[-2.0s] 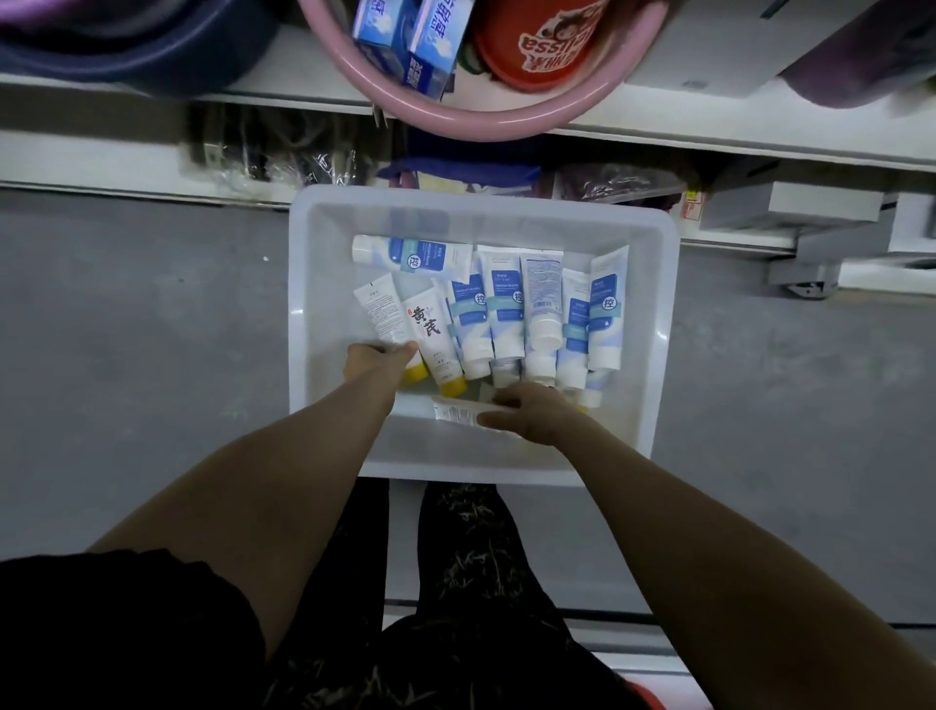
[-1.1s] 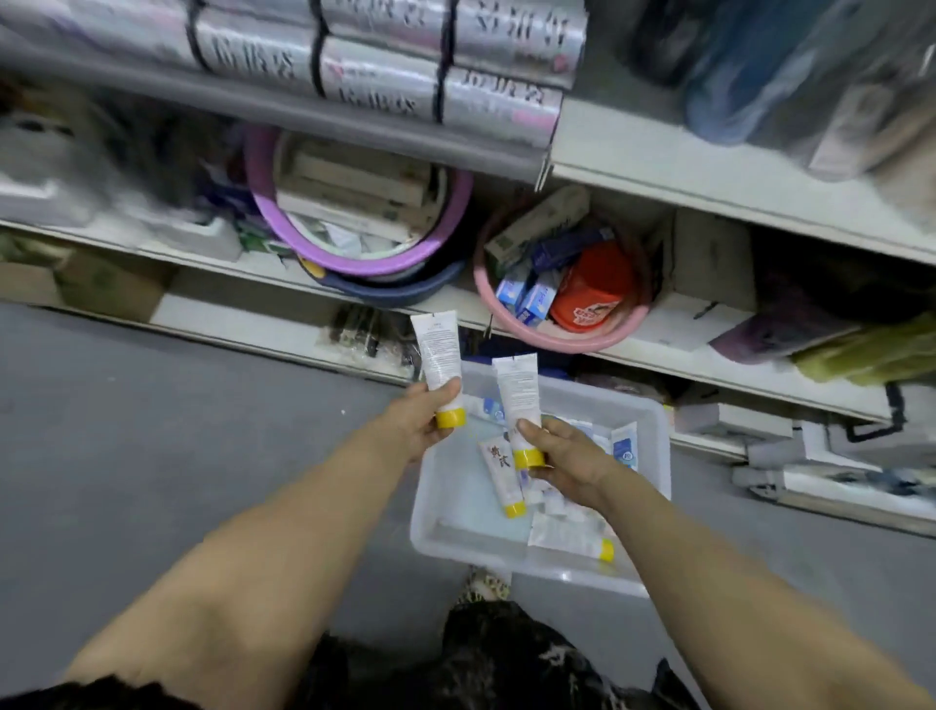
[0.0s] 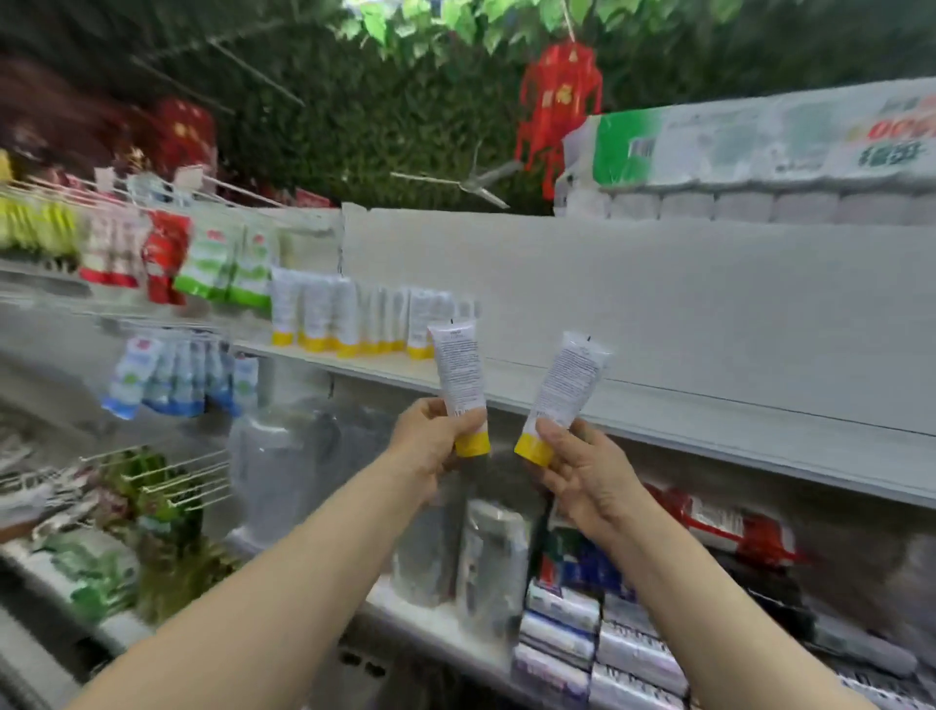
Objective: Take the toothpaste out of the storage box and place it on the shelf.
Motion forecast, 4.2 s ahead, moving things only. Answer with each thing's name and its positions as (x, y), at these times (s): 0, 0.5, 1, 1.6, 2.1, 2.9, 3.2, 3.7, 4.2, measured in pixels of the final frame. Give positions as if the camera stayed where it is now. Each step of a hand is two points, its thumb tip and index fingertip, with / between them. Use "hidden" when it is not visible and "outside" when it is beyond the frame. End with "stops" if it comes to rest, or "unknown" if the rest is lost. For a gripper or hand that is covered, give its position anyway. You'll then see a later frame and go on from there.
white tube with yellow cap: (461, 388) (404, 314) (412, 310) (407, 316) stops
white tube with yellow cap: (565, 398) (484, 312) (441, 320) (431, 325) stops
left hand: (484, 416)/(465, 408) (419, 333)/(400, 327) (414, 331)/(396, 322) (411, 334)/(394, 324) stops
right hand: (535, 426)/(533, 417) (460, 334)/(465, 331) (425, 338)/(439, 338) (415, 345)/(433, 340) (416, 347)/(435, 347) stops

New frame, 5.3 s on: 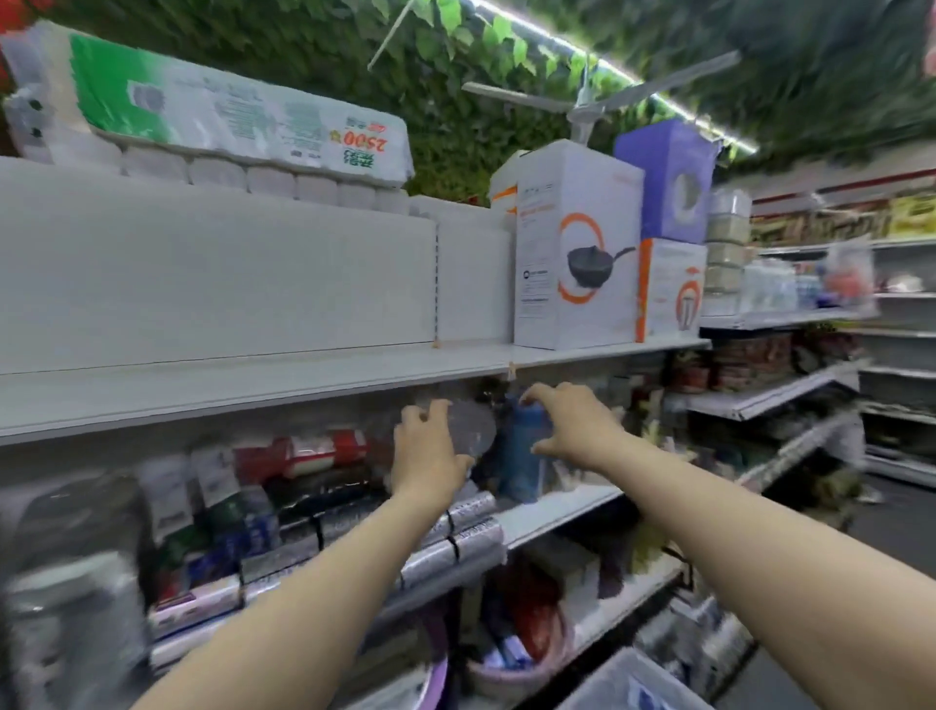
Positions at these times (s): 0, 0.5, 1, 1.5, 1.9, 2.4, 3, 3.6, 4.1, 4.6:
white tube with yellow cap: hidden outside outside outside outside outside outside outside (583, 708) (415, 641)
left hand: (470, 457)/(449, 406) (653, 544)/(635, 506) (661, 629)/(637, 606) outside outside outside outside outside outside outside/(352, 709)
right hand: (531, 450)/(522, 404) (711, 539)/(698, 505) (710, 628)/(700, 606) outside outside outside outside outside outside (432, 681)/(421, 671)

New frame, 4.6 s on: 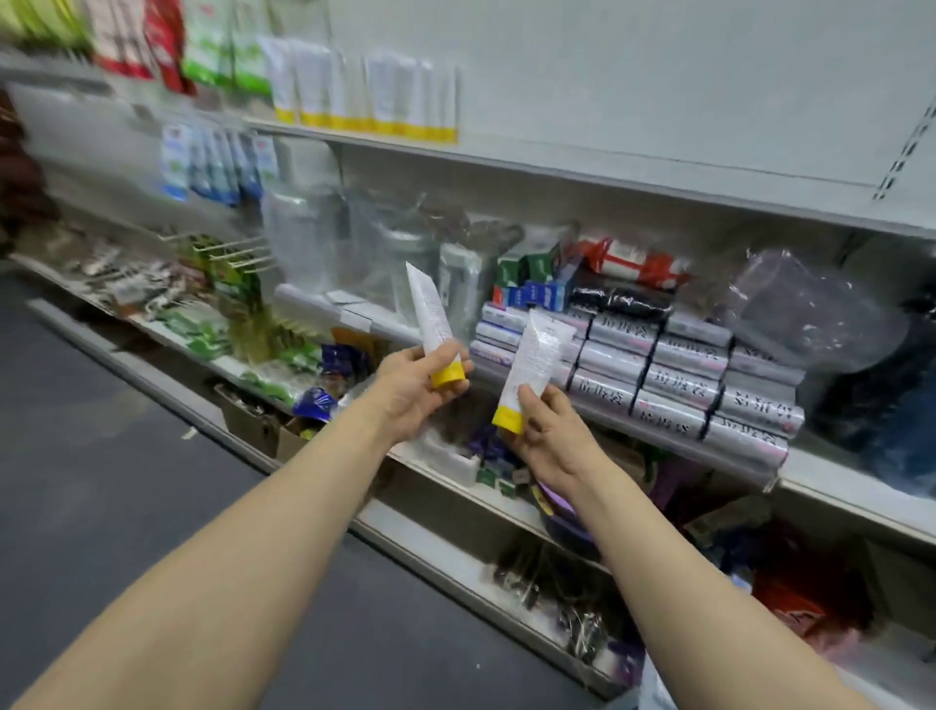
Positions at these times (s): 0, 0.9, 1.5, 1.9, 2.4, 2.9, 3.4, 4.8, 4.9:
white tube with yellow cap and black characters: (434, 325) (333, 75) (365, 79) (368, 88) (372, 90) (371, 91) (369, 88) hidden hidden
white tube with yellow cap: (531, 370) (392, 71) (395, 83) (395, 90) (392, 91) (392, 92) (392, 91) hidden hidden
left hand: (456, 347)/(461, 352) (341, 98)/(324, 92) (360, 95)/(349, 91) (362, 102)/(352, 102) (363, 103)/(358, 101) (361, 101)/(357, 98) (359, 101)/(356, 98) (593, 237)/(591, 196) (639, 297)/(640, 253)
right hand: (519, 394)/(521, 387) (374, 103)/(397, 95) (385, 103)/(405, 100) (386, 108)/(407, 107) (381, 108)/(404, 108) (382, 111)/(405, 109) (381, 111)/(405, 111) (656, 265)/(695, 212) (709, 322)/(752, 272)

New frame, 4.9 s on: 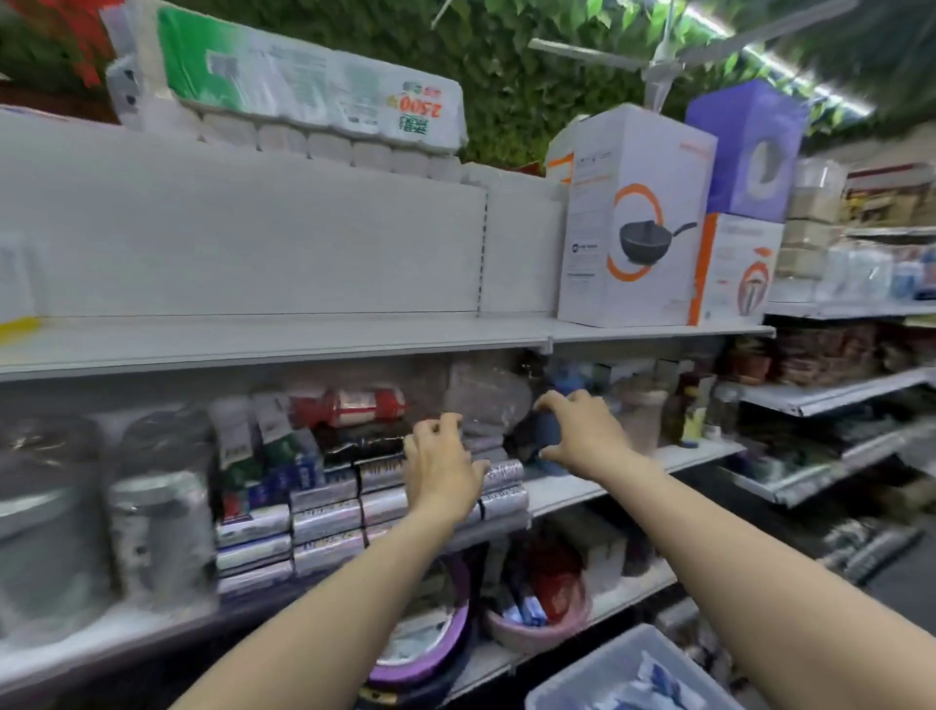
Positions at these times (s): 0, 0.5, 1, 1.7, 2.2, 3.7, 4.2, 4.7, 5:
blue and white toothpaste tube: hidden hidden hidden outside outside (327, 590) (194, 394) (157, 270) (133, 255)
blue and white toothpaste tube: hidden hidden hidden (644, 691) (646, 697) (408, 557) (287, 363) (240, 283) (228, 269)
left hand: (487, 457)/(461, 420) (613, 536)/(591, 506) (619, 632)/(590, 619) outside outside (376, 624)/(318, 638) (256, 421)/(189, 426) (183, 309)/(138, 302) (152, 287)/(120, 281)
right hand: (539, 453)/(538, 408) (649, 538)/(646, 505) (660, 633)/(662, 619) (647, 701)/(660, 709) (647, 706)/(652, 709) (411, 608)/(404, 577) (276, 404)/(275, 379) (226, 312)/(222, 303) (208, 303)/(216, 290)

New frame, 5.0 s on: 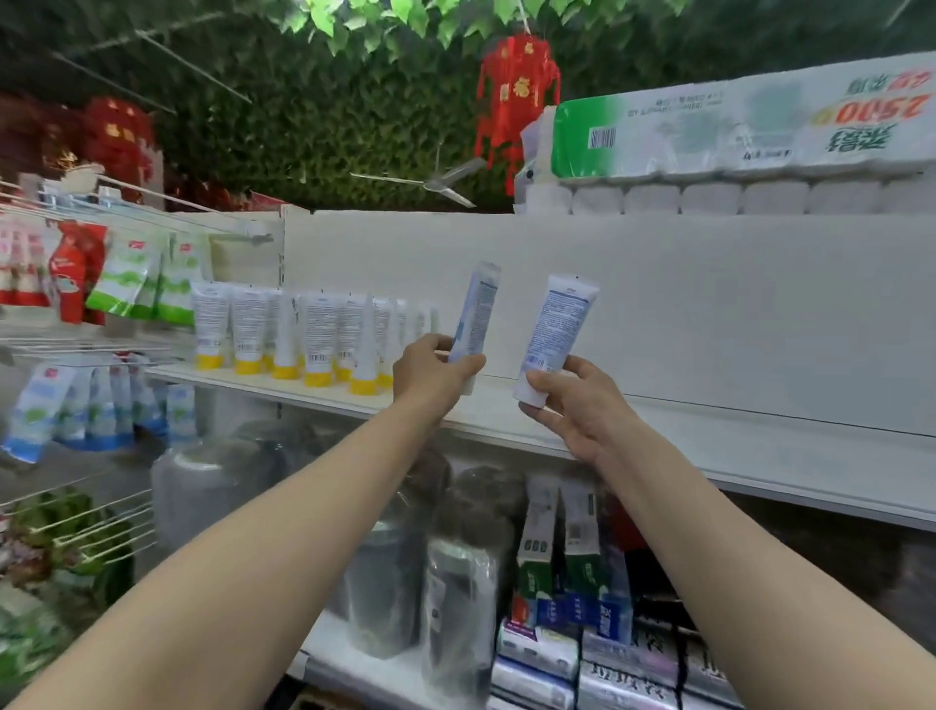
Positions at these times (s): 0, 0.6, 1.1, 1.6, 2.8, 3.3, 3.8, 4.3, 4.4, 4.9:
blue and white toothpaste tube: (554, 340) (517, 330) (512, 330) (508, 345) stops
right hand: (526, 376)/(539, 362) (482, 355)/(507, 353) (493, 354)/(516, 348) (492, 363)/(515, 360) (492, 368)/(513, 369) (491, 370)/(515, 371) stops

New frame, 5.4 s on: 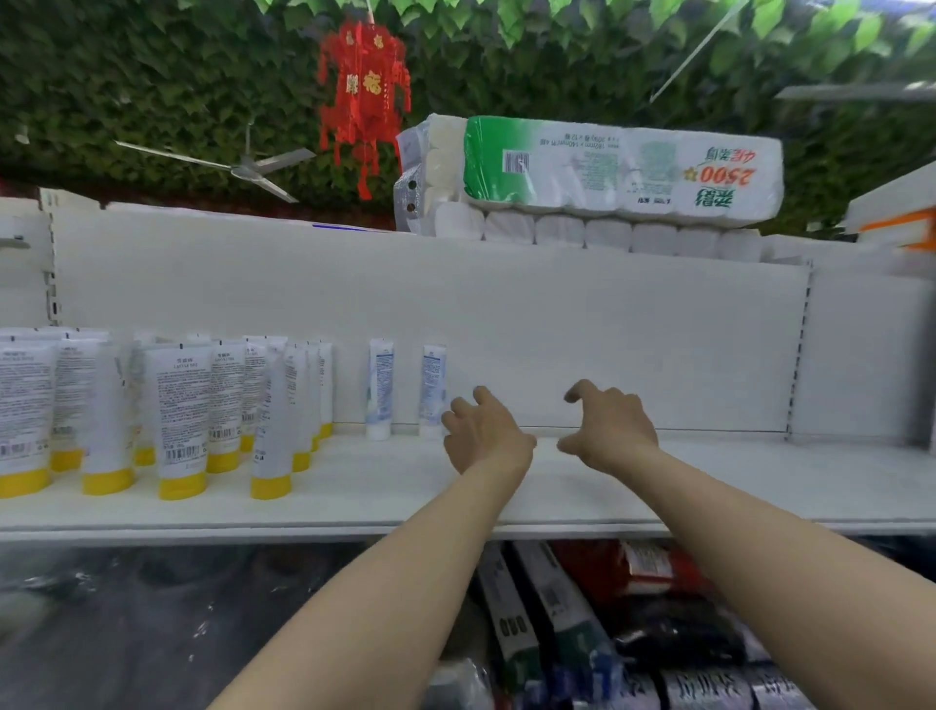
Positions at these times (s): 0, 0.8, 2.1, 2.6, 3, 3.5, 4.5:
left hand: (528, 433)/(478, 395) outside outside outside outside outside outside
right hand: (567, 436)/(573, 393) outside outside outside outside outside outside

